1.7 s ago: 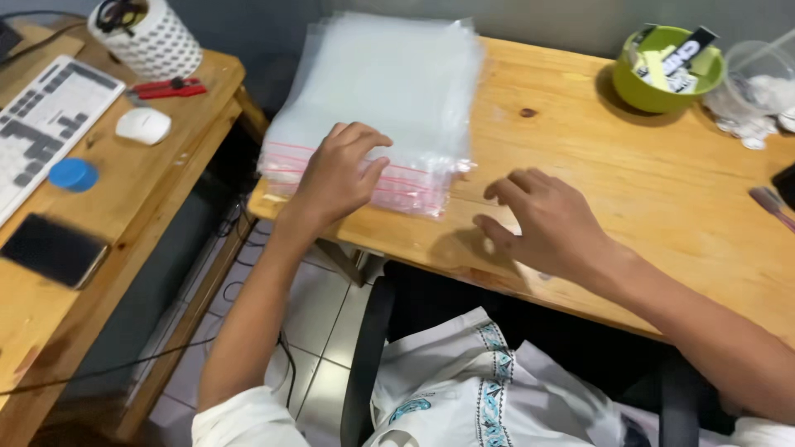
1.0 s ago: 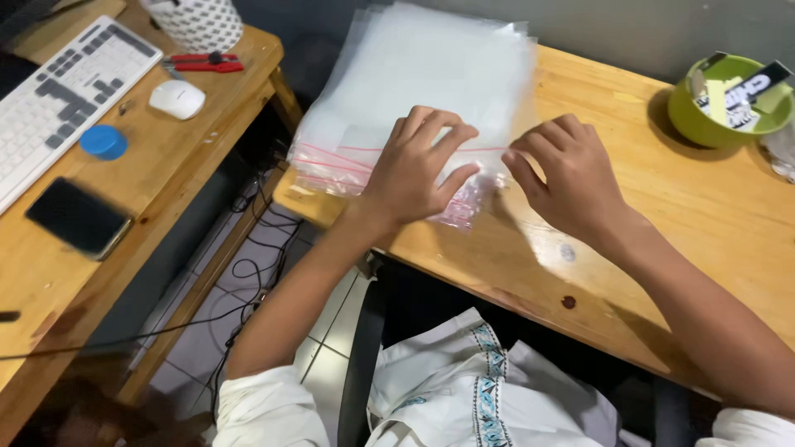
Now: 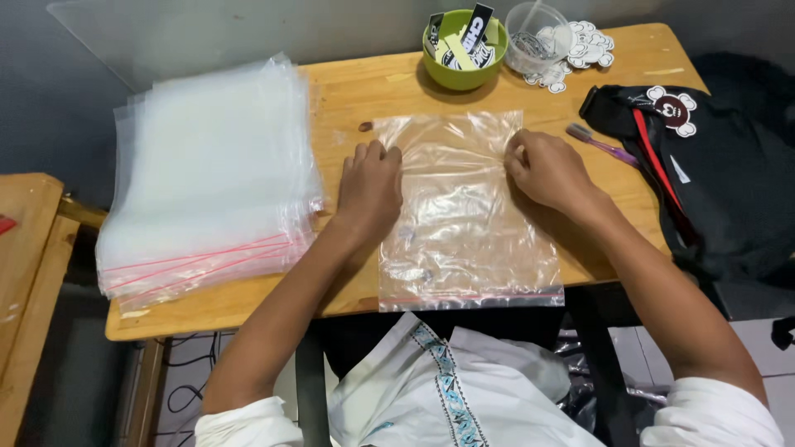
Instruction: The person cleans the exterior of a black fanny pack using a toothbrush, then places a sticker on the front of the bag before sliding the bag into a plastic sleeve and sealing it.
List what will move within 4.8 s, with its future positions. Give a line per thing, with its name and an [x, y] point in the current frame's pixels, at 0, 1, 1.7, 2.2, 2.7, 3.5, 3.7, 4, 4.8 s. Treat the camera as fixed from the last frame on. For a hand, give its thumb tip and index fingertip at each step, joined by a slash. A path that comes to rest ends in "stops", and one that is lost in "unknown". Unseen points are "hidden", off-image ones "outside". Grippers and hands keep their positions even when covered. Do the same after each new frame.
clear zip plastic sleeve: [462, 209] [472, 157] [471, 155] [468, 155] [468, 152] [474, 154] [475, 151] [466, 149] [466, 149]
black fanny pack with red zipper: [696, 174] [696, 174] [696, 174] [696, 174] [696, 174] [696, 174] [696, 174] [696, 174] [731, 176]
left hand: [395, 177]/[395, 166] [459, 250]/[452, 239] [449, 226]/[448, 226] [451, 218]/[449, 220] [445, 216]/[437, 215] [409, 240]/[417, 220] [442, 251]/[421, 227] [547, 218]/[525, 207] [720, 147]/[717, 162]
right hand: [506, 164]/[512, 151] [534, 229]/[536, 217] [506, 216]/[512, 208] [479, 221]/[491, 191] [501, 217]/[509, 176] [561, 213]/[567, 193] [545, 236]/[564, 203] [729, 177]/[753, 164] outside

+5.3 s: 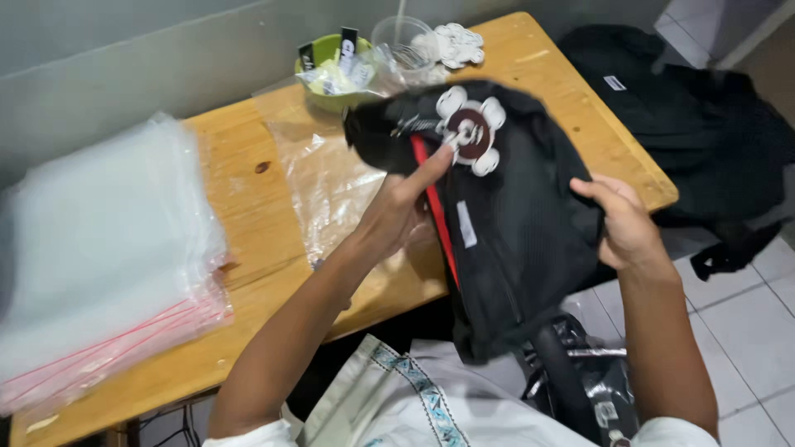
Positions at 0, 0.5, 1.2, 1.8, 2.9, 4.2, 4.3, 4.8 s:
clear zip plastic sleeve: [329, 174] [329, 174] [329, 174] [350, 166] [311, 176] [335, 203] stops
black fanny pack with red zipper: [503, 211] [393, 253] [437, 305] [476, 322] [420, 263] [370, 240] [362, 226] [351, 220]
left hand: [452, 152]/[474, 152] [352, 220]/[353, 250] [378, 310]/[382, 289] [361, 243]/[356, 248] [364, 242]/[362, 241] [377, 342]/[340, 289] [368, 324]/[336, 294] [350, 328]/[316, 300]
right hand: [574, 184]/[561, 177] [415, 222]/[395, 181] [437, 262]/[416, 226] [477, 289]/[453, 256] [461, 213]/[483, 172] [444, 285]/[441, 215] [439, 262]/[441, 221] [425, 273]/[414, 220]

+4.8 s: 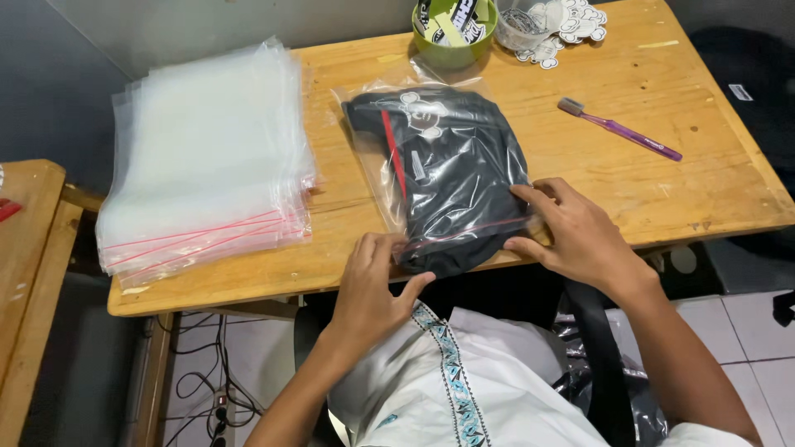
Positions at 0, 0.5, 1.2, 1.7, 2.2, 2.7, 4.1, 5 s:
clear zip plastic sleeve: [441, 161] [432, 162] [441, 166] [439, 153] [442, 137] [438, 140] [428, 148] [442, 155]
black fanny pack with red zipper: [450, 176] [441, 159] [444, 159] [444, 149] [442, 143] [441, 144] [432, 137] [444, 147]
black sticker with white lettering: hidden hidden hidden hidden outside outside [419, 154] [420, 147]
left hand: [433, 275]/[406, 243] [414, 251]/[393, 250] [411, 256]/[392, 251] [441, 231]/[400, 224] [437, 152]/[428, 149] [439, 151]/[427, 147] [454, 236]/[449, 217] [446, 241]/[441, 216]
right hand: [512, 243]/[512, 189] [489, 227]/[508, 205] [549, 219]/[535, 191] [527, 189]/[531, 173] [456, 34]/[465, 35] outside [430, 247]/[433, 153] [551, 215]/[560, 219]

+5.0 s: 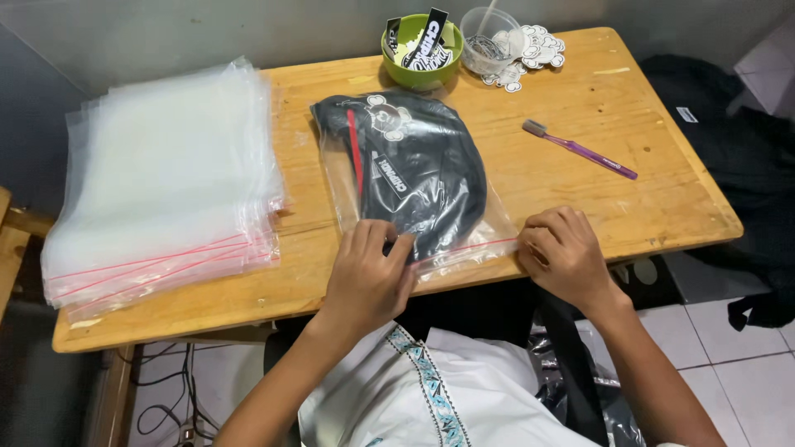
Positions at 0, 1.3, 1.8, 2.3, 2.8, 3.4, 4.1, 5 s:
left hand: [414, 265]/[408, 241] [411, 274]/[433, 225] stops
right hand: [517, 236]/[524, 241] [507, 233]/[512, 236] [499, 234]/[506, 238] [497, 232]/[503, 239] [491, 236]/[494, 245] [483, 241]/[490, 245] [472, 242]/[475, 247] [463, 244]/[466, 247]

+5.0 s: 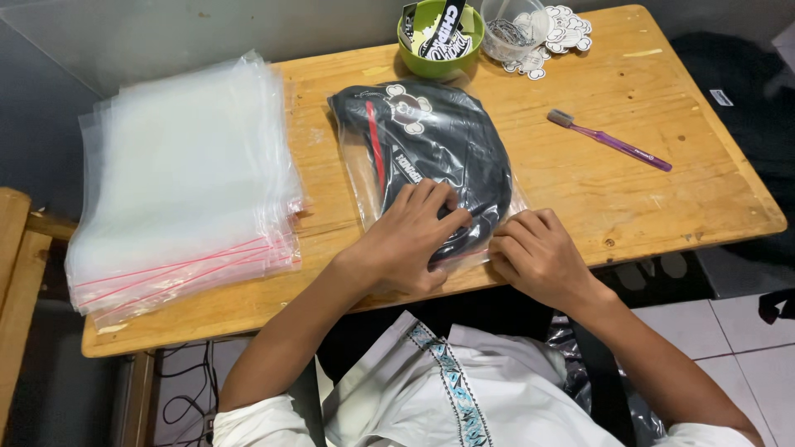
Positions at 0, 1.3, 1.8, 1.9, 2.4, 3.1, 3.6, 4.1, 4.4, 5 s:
left hand: [438, 270]/[460, 225] [429, 269]/[426, 223] [417, 277]/[416, 226] [419, 275]/[416, 225] [424, 275]/[414, 223] [421, 272]/[408, 219] [421, 270]/[408, 220] [412, 271]/[407, 223] [414, 270]/[410, 223] [410, 289]/[412, 228]
right hand: [491, 242]/[494, 246] [475, 251]/[482, 251] [468, 251]/[474, 254] [466, 250]/[472, 254] [462, 255]/[468, 259] [453, 256]/[461, 260] [439, 260]/[449, 263] [438, 261]/[447, 267] [438, 265]/[447, 265] [428, 267]/[435, 272]

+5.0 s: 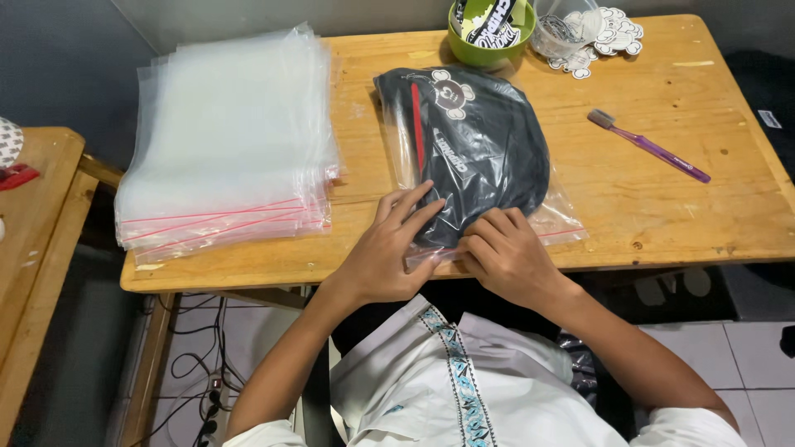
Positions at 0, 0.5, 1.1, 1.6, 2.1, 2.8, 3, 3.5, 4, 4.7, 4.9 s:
clear zip plastic sleeve: [470, 161] [469, 160] [467, 160] [466, 160] [466, 160] [441, 183] [439, 179] [479, 186] [554, 178] [545, 187] [507, 197]
black fanny pack with red zipper: [475, 151] [474, 150] [471, 150] [470, 150] [470, 151] [441, 174] [441, 170] [485, 180] [559, 175] [549, 185] [511, 189]
left hand: [436, 263]/[446, 204] [435, 267]/[445, 206] [435, 272]/[446, 207] [435, 272]/[445, 207] [435, 272]/[445, 207] [399, 241]/[396, 221] [461, 252]/[460, 206] [484, 248]/[497, 195] [565, 237]/[583, 199] [497, 214]/[501, 188] [491, 212]/[489, 196]
right hand: [457, 245]/[464, 249] [451, 245]/[456, 249] [445, 249]/[451, 248] [438, 247]/[442, 250] [429, 251]/[434, 250] [464, 189]/[472, 173] [447, 111]/[452, 90] [550, 111]/[570, 120] [615, 126]/[613, 113] [594, 123]/[585, 113] [514, 158]/[525, 143]

